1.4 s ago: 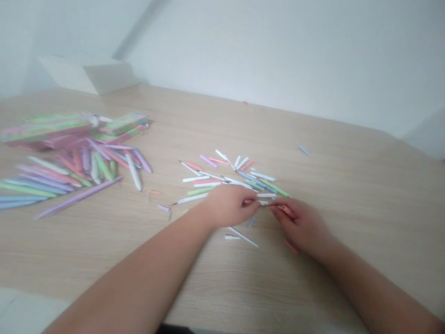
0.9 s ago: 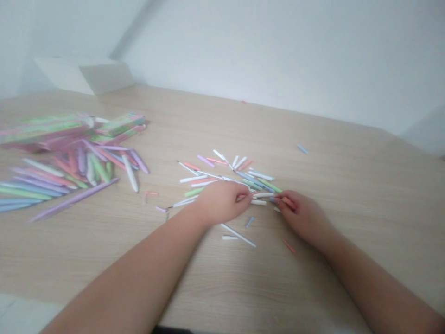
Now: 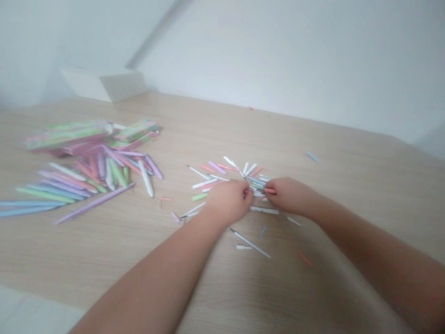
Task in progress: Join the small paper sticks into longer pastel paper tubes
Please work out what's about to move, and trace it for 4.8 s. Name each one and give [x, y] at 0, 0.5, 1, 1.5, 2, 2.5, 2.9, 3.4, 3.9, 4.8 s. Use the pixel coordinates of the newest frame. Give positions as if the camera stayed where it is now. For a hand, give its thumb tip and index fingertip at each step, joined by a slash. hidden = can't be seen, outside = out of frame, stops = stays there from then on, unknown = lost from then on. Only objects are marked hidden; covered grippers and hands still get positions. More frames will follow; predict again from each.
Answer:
coral pink pen barrel: [270, 191] [265, 192] [269, 188] [264, 195] [270, 199] [286, 206] [285, 218] [288, 214] [294, 208] [290, 212]
thin white pen refill: hidden hidden hidden hidden hidden hidden hidden [254, 189] [265, 202] [266, 205]
left hand: [250, 190]/[243, 196] [250, 190]/[243, 196] [249, 191]/[243, 197] [250, 190]/[244, 196] [253, 189]/[247, 188] [246, 186]/[240, 186] [247, 187]/[241, 187] [252, 191]/[243, 192] [260, 203]/[251, 206] [262, 207]/[253, 210]
right hand: [268, 193]/[271, 200] [261, 198]/[270, 203] [267, 193]/[269, 196] [263, 199]/[267, 201] [269, 204]/[271, 205] [280, 208]/[285, 213] [280, 219]/[277, 218] [279, 213]/[273, 214] [282, 205]/[279, 209] [278, 209]/[276, 215]

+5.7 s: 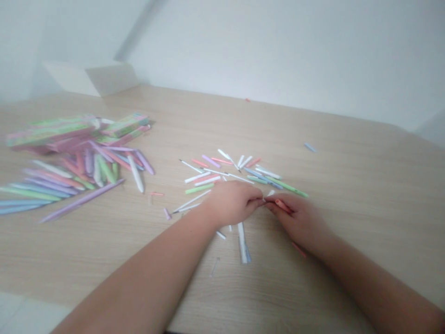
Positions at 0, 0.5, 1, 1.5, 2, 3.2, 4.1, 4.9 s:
coral pink pen barrel: [283, 206] [271, 230] [265, 249] [283, 202] [283, 202] [278, 204] [274, 205] [277, 203]
right hand: [268, 204]/[261, 201] [282, 201]/[278, 202] [270, 252]/[267, 257] [281, 205]/[276, 202] [280, 204]/[275, 202] [276, 205]/[270, 203] [282, 208]/[281, 216] [283, 208]/[280, 203]

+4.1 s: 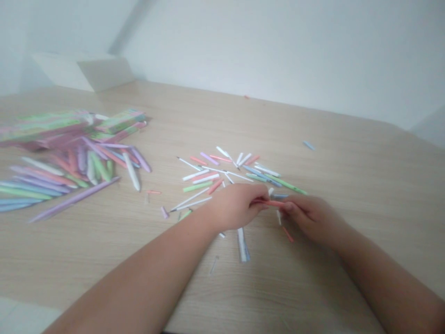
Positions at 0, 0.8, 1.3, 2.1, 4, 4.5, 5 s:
coral pink pen barrel: [274, 203] [277, 201] [276, 195] [268, 191] [241, 195] [238, 191] [235, 184]
left hand: [267, 204]/[263, 206] [265, 202]/[262, 202] [265, 189]/[261, 180] [246, 161]/[243, 169] [238, 166]/[238, 176] [238, 167]/[240, 175] [234, 161]/[240, 174]
right hand: [282, 205]/[280, 214] [283, 206]/[279, 201] [287, 198]/[287, 213] [274, 204]/[272, 189] unknown

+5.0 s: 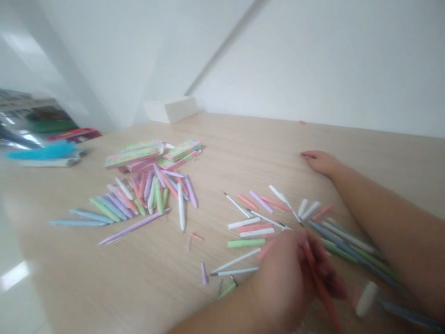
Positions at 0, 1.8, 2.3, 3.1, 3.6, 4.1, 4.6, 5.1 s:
coral pink pen barrel: [323, 292] hidden [105, 207] stops
left hand: [312, 236]/[320, 258] [160, 178]/[155, 176] [300, 247]/[302, 233] [155, 174]/[153, 167] unknown
right hand: [304, 157]/[299, 156] [361, 280]/[343, 262] [336, 283]/[333, 263] [408, 272]/[400, 243] [401, 277]/[383, 251] [399, 282]/[380, 252] [402, 282]/[381, 255] unknown

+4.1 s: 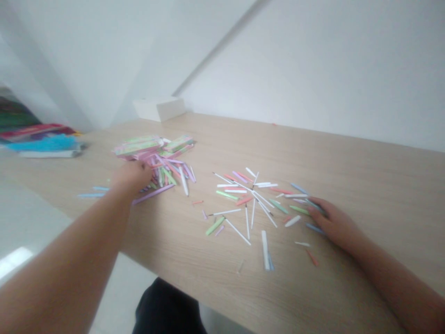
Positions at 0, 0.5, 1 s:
left hand: [149, 165]/[146, 172] [158, 165]/[155, 165] [258, 252]/[255, 209]

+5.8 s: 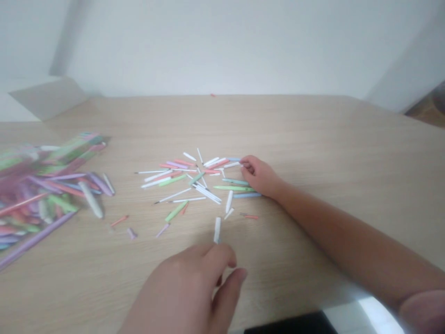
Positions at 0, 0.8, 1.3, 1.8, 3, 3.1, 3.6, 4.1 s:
left hand: [228, 279]/[221, 282] [212, 231]/[216, 231] [206, 207]/[208, 205] [208, 190]/[212, 193] [203, 187]/[205, 191] stops
right hand: [242, 170]/[240, 165] [242, 170]/[238, 166] [228, 197]/[229, 199] [197, 288]/[201, 284] [222, 181]/[223, 179] stops

